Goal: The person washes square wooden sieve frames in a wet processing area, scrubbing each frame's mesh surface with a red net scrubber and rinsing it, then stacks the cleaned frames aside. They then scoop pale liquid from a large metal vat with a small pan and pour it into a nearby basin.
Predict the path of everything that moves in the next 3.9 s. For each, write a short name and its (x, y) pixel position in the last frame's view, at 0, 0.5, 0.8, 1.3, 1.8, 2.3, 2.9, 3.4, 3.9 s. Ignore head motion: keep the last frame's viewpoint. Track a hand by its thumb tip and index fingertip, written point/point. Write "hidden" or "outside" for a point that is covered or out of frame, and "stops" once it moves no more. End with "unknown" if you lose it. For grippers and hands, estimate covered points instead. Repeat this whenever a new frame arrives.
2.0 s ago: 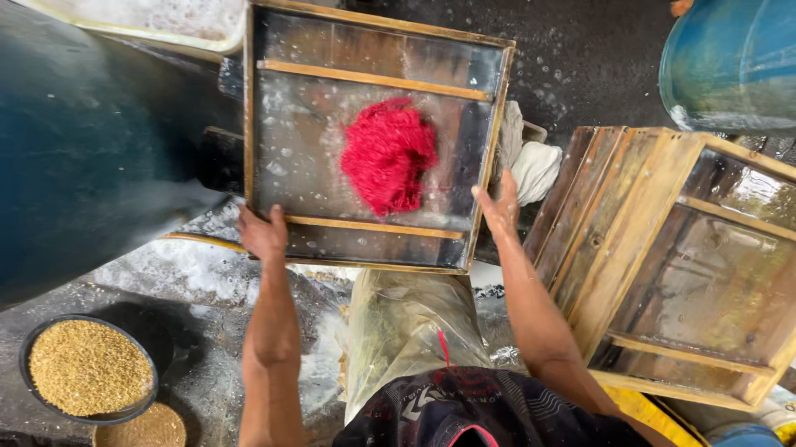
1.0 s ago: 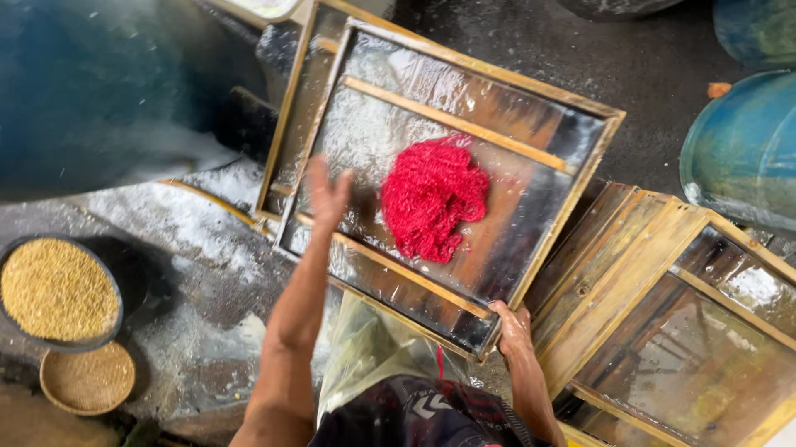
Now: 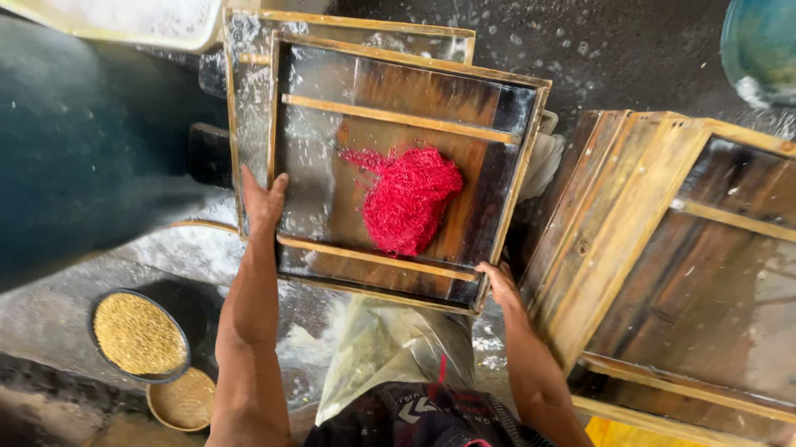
dark square wooden tray frame: (398, 174) (399, 179) (390, 203) (441, 236) (573, 255) (736, 288) outside (788, 345) (758, 396)
left hand: (290, 170)/(249, 156) (297, 155)/(302, 162) (288, 147)/(298, 153) (301, 180)/(312, 191) (385, 167)/(387, 174) (569, 204)/(563, 208) (582, 335)/(569, 305) (576, 340)/(567, 321) (558, 366)/(555, 360)
right hand: (474, 259)/(475, 255) (492, 223)/(489, 223) (488, 239)/(495, 246) (537, 308)/(544, 299) (678, 299)/(664, 296) outside outside outside/(787, 372) outside/(782, 392)

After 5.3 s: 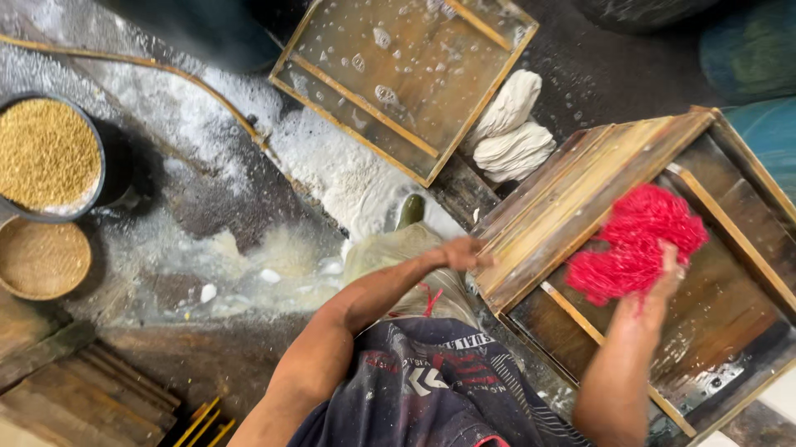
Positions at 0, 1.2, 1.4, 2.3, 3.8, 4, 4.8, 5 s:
red net scrubber: (637, 242) (416, 17) (364, 0) outside (427, 85) (472, 42) outside outside
left hand: (502, 263)/(489, 238) (334, 95)/(310, 74) (331, 96)/(307, 76) (327, 103)/(306, 83) (323, 100)/(303, 79) stops
right hand: (658, 234)/(665, 221) (397, 23)/(422, 6) (338, 21)/outside (387, 38)/(381, 7) (447, 113)/(438, 97) (504, 60)/(507, 43) outside outside

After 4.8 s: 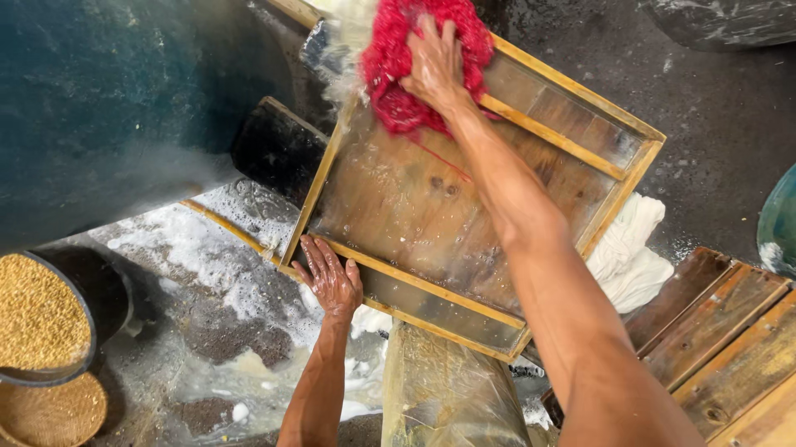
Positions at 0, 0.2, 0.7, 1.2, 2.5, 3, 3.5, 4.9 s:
red net scrubber: (423, 60) (424, 62) (590, 145) (494, 88) (505, 302) (382, 268) (403, 276) (361, 437)
left hand: (352, 256)/(316, 235) (351, 254)/(315, 233) (354, 254)/(318, 234) (355, 253)/(319, 231) (355, 365)/(318, 364) (338, 424)/(305, 440) (329, 421)/(289, 432) (100, 426)/(136, 392)
right hand: (408, 84)/(416, 48) (428, 96)/(429, 47) (585, 176)/(601, 148) (476, 104)/(485, 81) (501, 332)/(517, 293) (353, 301)/(341, 266) (407, 325)/(396, 293) outside/(418, 440)

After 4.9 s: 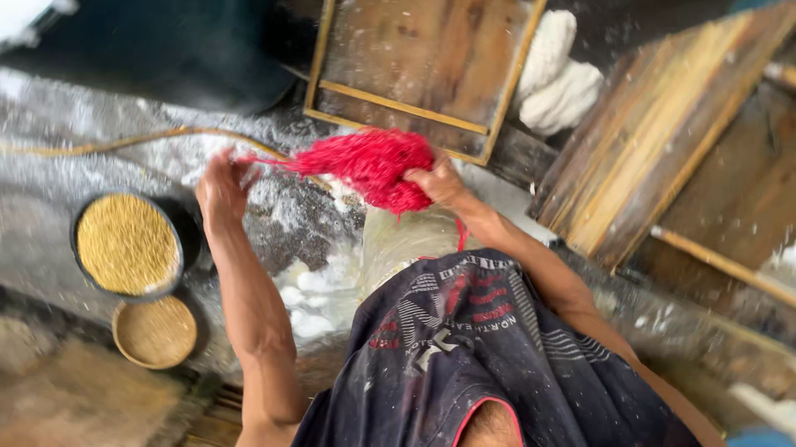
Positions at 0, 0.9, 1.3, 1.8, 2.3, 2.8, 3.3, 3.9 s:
light brown square wooden tray frame: (420, 60) (420, 60) (422, 42) (428, 43) (484, 86) (500, 82) (488, 94) (538, 113)
red net scrubber: (367, 164) (537, 166) (538, 157) stops
left hand: (213, 150)/(228, 142) (331, 194)/(334, 198) (342, 241)/(341, 246) (357, 231)/(351, 233) (375, 142)/(355, 136) (398, 32)/(387, 38) (405, 14)/(412, 31) outside/(434, 13)
right hand: (409, 174)/(402, 154) (519, 138)/(540, 132) (487, 93)/(491, 105) (487, 106)/(486, 109) (532, 156)/(545, 152) (556, 175)/(565, 170) (561, 176)/(569, 178) (656, 202)/(663, 195)

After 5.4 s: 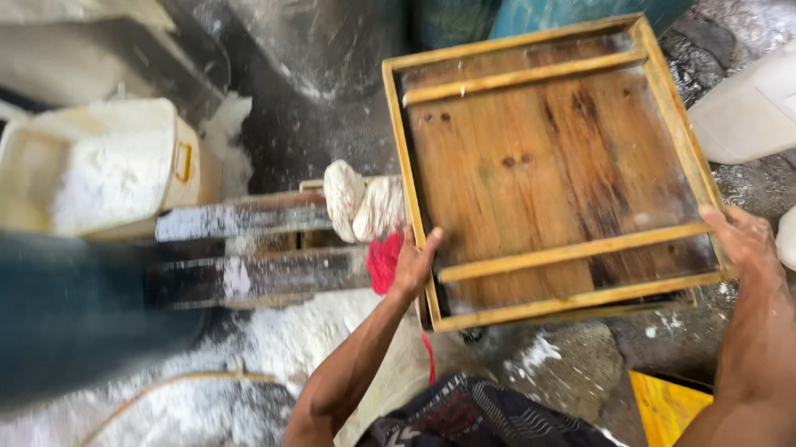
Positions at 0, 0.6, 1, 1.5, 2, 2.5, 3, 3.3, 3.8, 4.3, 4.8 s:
light brown square wooden tray frame: (553, 171) (548, 184) (557, 207) (543, 217) (520, 205) (491, 202) stops
left hand: (437, 230)/(412, 221) (426, 283)/(421, 279) (414, 282)/(420, 288) (405, 293)/(410, 298) (581, 239)/(571, 218) (613, 146)/(619, 112) (592, 135)/(569, 117) (596, 147)/(573, 127) (575, 144)/(548, 143) outside outside
right hand: (700, 208)/(711, 211) (686, 243)/(679, 239) (670, 250)/(660, 236) (669, 266)/(659, 256) (664, 268)/(654, 265) outside/(775, 300) outside/(792, 208) outside/(782, 135) (749, 10)/(731, 22) outside outside

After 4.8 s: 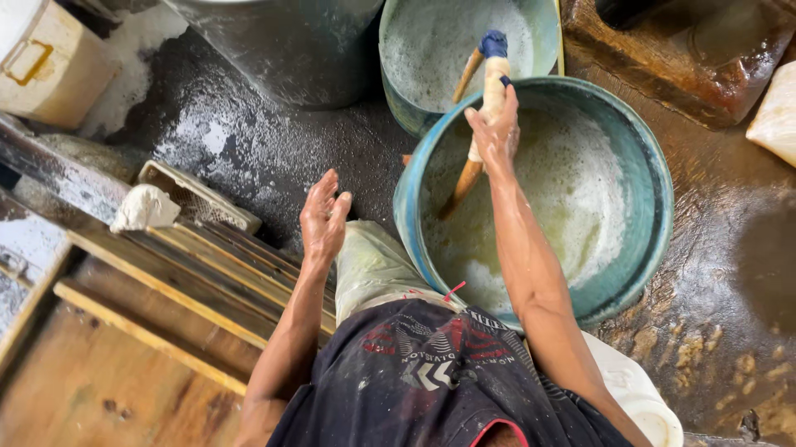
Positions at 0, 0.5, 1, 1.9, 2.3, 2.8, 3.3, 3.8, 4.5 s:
orange hose with cloth and blue wrapping: (491, 112) (597, 141) (633, 121) stops
small dark scoop pan with handle: hidden hidden hidden outside outside outside outside outside (500, 19)
left hand: (343, 196)/(329, 173) (217, 128)/(201, 115) (215, 142)/(205, 147) (122, 34)/(98, 33) outside outside outside outside outside
right hand: (474, 115)/(510, 89) (574, 139)/(609, 113) outside outside outside outside (339, 10)/(347, 3) (260, 30)/(261, 34) (425, 88)/(413, 97)

